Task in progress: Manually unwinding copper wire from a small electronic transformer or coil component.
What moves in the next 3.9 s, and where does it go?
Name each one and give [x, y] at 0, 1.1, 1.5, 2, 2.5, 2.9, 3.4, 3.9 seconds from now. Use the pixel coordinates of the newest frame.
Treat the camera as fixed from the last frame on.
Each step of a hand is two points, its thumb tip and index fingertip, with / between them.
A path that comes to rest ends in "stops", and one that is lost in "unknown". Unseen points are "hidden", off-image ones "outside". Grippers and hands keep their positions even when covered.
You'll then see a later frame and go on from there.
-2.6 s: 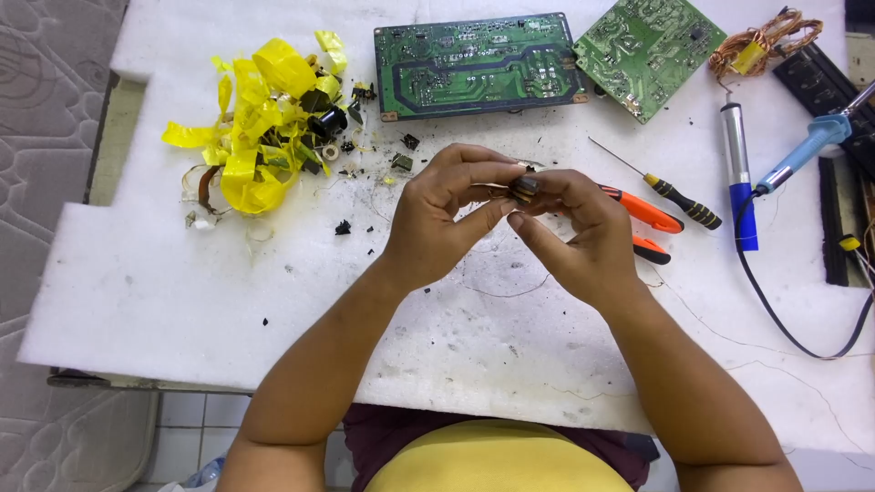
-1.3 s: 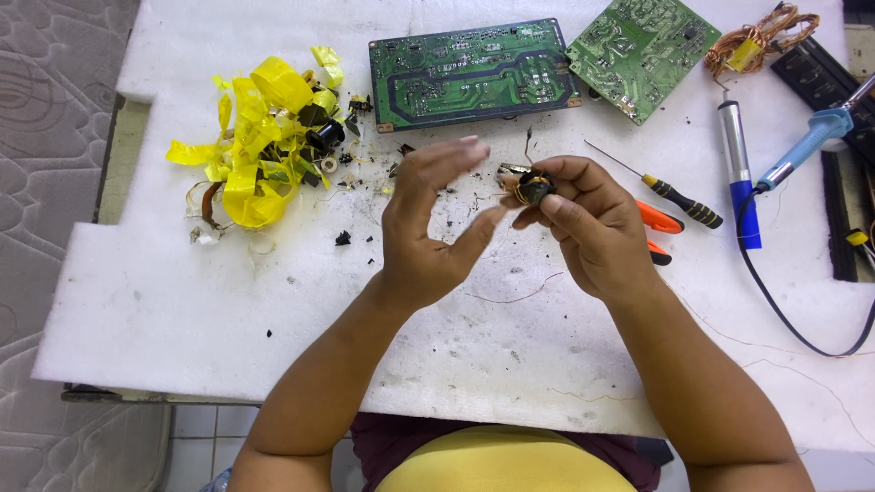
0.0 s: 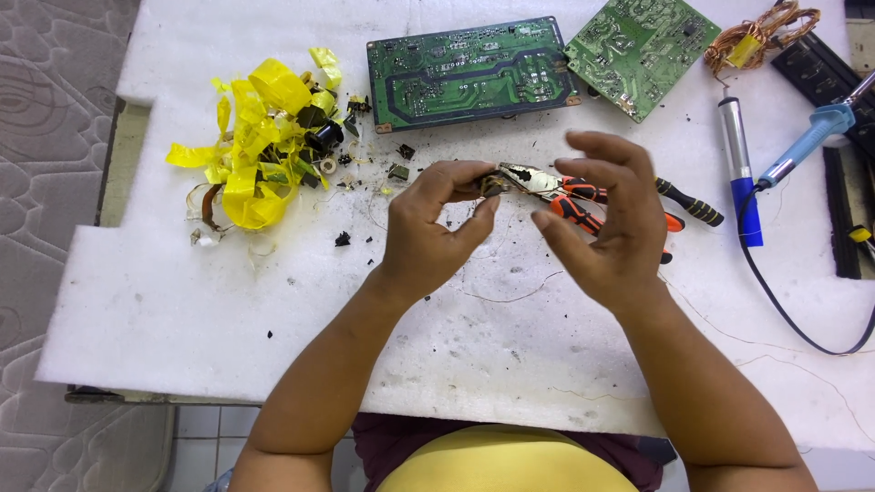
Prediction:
small black transformer coil: [491, 186] [516, 223] [519, 221] [494, 178] [508, 193] [518, 237] [506, 239] [496, 226]
copper wire with dark tip: hidden [541, 214] [521, 269] [507, 205] [534, 227] [555, 221] [530, 241] [531, 247]
left hand: [494, 201]/[490, 168] [528, 246]/[530, 195] [513, 243]/[528, 201] [494, 193]/[491, 160] [508, 211]/[504, 176] [531, 251]/[535, 213] [517, 256]/[530, 224] [504, 244]/[518, 214]
right hand: [531, 216]/[560, 163] [570, 192]/[569, 184] [585, 186]/[584, 180] [522, 245]/[520, 243] [582, 200]/[575, 200] [588, 195]/[584, 186] [578, 254]/[573, 246] [590, 255]/[586, 248]

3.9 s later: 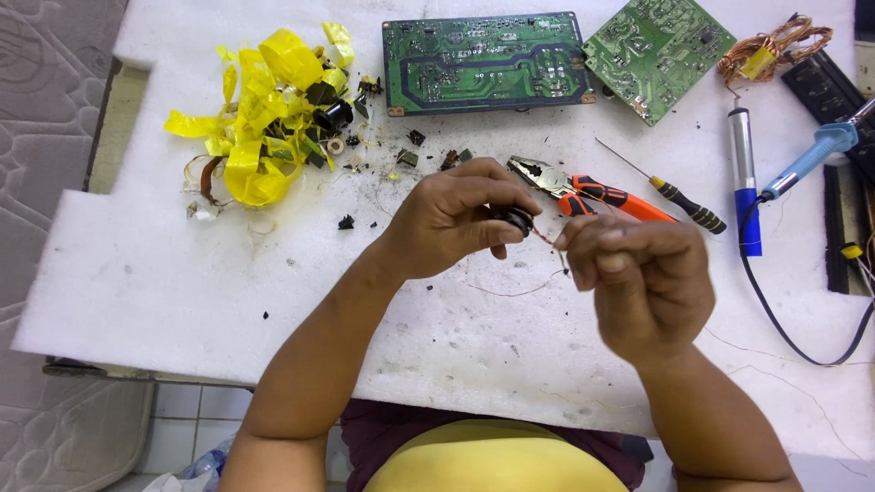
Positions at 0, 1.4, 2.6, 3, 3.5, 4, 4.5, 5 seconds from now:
small black transformer coil: [514, 219] [490, 175] [500, 192] [494, 179] [505, 192] [495, 180] [483, 168] [445, 139]
copper wire with dark tip: [550, 242] [514, 190] [549, 194] [511, 215] [569, 186] [546, 189] hidden hidden
left hand: [522, 237]/[537, 208] [483, 177]/[506, 162] [519, 205]/[512, 178] [501, 183]/[496, 161] [522, 220]/[519, 173] [501, 191]/[498, 165] [489, 172]/[487, 150] [449, 143]/[448, 117]
right hand: [610, 254]/[607, 246] [565, 233]/[559, 234] [580, 200]/[581, 223] [523, 249]/[530, 254] [623, 185]/[612, 204] [620, 188]/[609, 205] [584, 236]/[574, 247] [661, 227]/[650, 244]

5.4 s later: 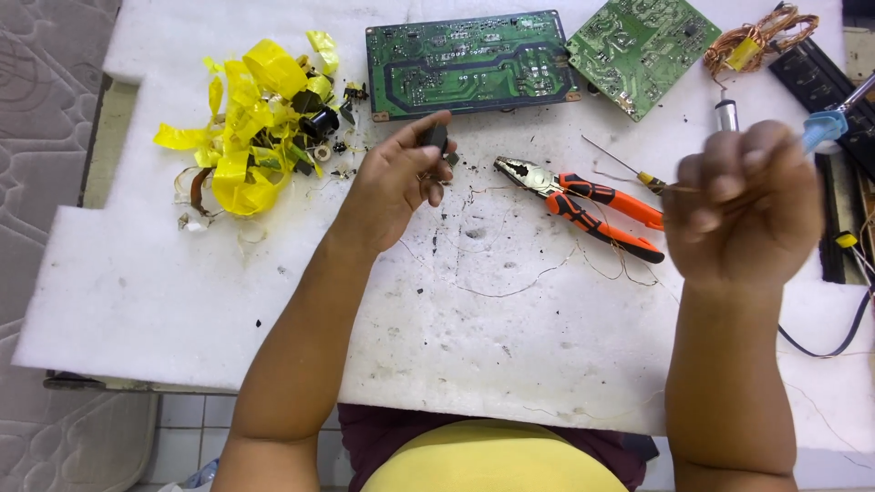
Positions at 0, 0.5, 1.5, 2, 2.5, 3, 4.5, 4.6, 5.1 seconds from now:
small black transformer coil: [435, 138] [471, 169] [508, 203] [496, 179] [488, 200] [489, 193] [509, 215] [506, 211] [470, 170]
left hand: [435, 157]/[446, 116] [466, 188]/[474, 146] [506, 219]/[514, 183] [485, 189]/[489, 159] [483, 204]/[486, 155] [483, 194]/[494, 174] [509, 224]/[515, 197] [504, 219]/[511, 195] [456, 156]/[472, 150]
right hand: [786, 146]/[748, 178] [540, 264]/[521, 231] [520, 217]/[535, 200] [517, 217]/[519, 220] [541, 207]/[539, 221] [550, 202]/[549, 211] [537, 204]/[538, 195] [546, 201]/[548, 194] [497, 240]/[496, 237]

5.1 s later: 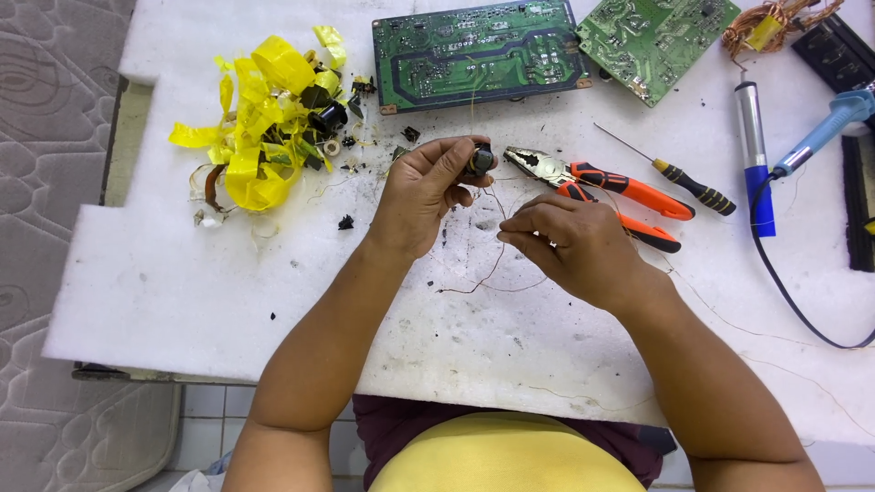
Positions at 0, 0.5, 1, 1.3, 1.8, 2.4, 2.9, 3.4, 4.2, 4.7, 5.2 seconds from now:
small black transformer coil: [480, 160] [485, 158] [487, 168] [515, 180] [520, 181] [529, 195] [528, 192] [514, 172] [472, 140] [484, 162] [510, 194]
left hand: [466, 146]/[482, 139] [471, 152]/[483, 141] [473, 159]/[492, 148] [502, 190]/[515, 155] [502, 189]/[519, 166] [528, 219]/[533, 169] [525, 202]/[540, 166] [511, 196]/[511, 152] [474, 165]/[467, 129] [494, 180]/[470, 154] [516, 194]/[514, 181]
right hand: [508, 230]/[506, 227] [552, 173]/[558, 171] [568, 161]/[575, 154] [526, 199]/[533, 165] [541, 195]/[533, 200] [557, 191]/[553, 171] [555, 196]/[555, 194] [547, 173]/[547, 184] [583, 153]/[586, 166] [692, 127]/[758, 73] [539, 195]/[539, 189]

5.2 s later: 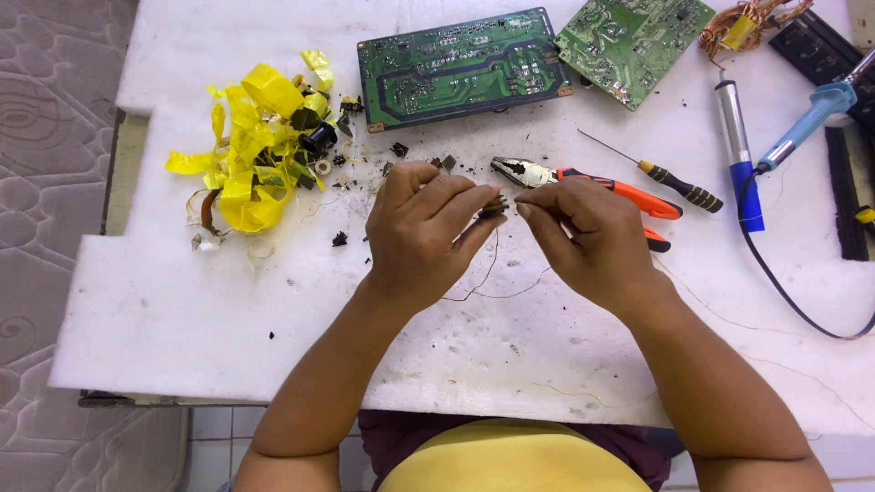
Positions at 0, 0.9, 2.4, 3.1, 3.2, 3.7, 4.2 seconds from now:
small black transformer coil: [492, 206] [510, 208] [470, 175] [467, 161] [488, 174] [511, 202] [518, 208]
thin copper wire strand: [517, 205] [527, 192] [510, 193] [576, 148] stops
left hand: [499, 206]/[495, 194] [488, 230]/[520, 187] [459, 174]/[467, 161] [458, 173]/[457, 156] [482, 192]/[479, 164] [515, 227]/[507, 183] [513, 218]/[516, 194]
right hand: [522, 205]/[521, 200] [545, 192]/[541, 184] [527, 224]/[523, 223] [556, 234]/[560, 225] [530, 240]/[545, 167] [519, 213]/[512, 204] [549, 174]/[543, 167]

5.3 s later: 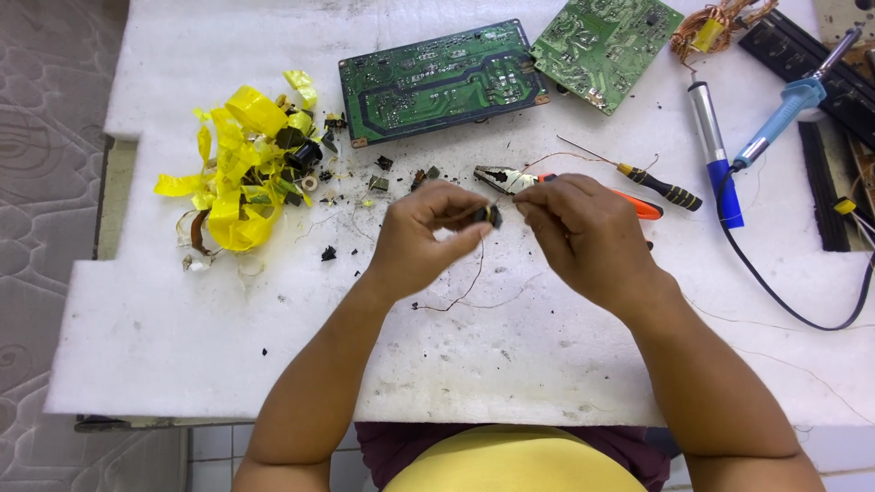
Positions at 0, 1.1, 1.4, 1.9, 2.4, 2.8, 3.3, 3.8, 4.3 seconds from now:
small black transformer coil: [488, 216] [466, 187] [497, 219] [467, 200] [402, 150] [483, 200] [481, 203] [467, 196] [446, 170]
left hand: [482, 229]/[486, 207] [463, 201]/[463, 175] [490, 232]/[494, 205] [462, 203]/[464, 187] [403, 161]/[392, 144] [474, 215]/[477, 183] [481, 215]/[482, 188] [470, 211]/[473, 178] [447, 180]/[441, 158]
right hand: [522, 207]/[519, 197] [500, 217]/[504, 161] [512, 197]/[504, 186] [538, 206]/[526, 197] [536, 223]/[518, 219] [505, 235]/[501, 165] [523, 212]/[512, 203] [526, 216]/[515, 210] [474, 247]/[475, 250]

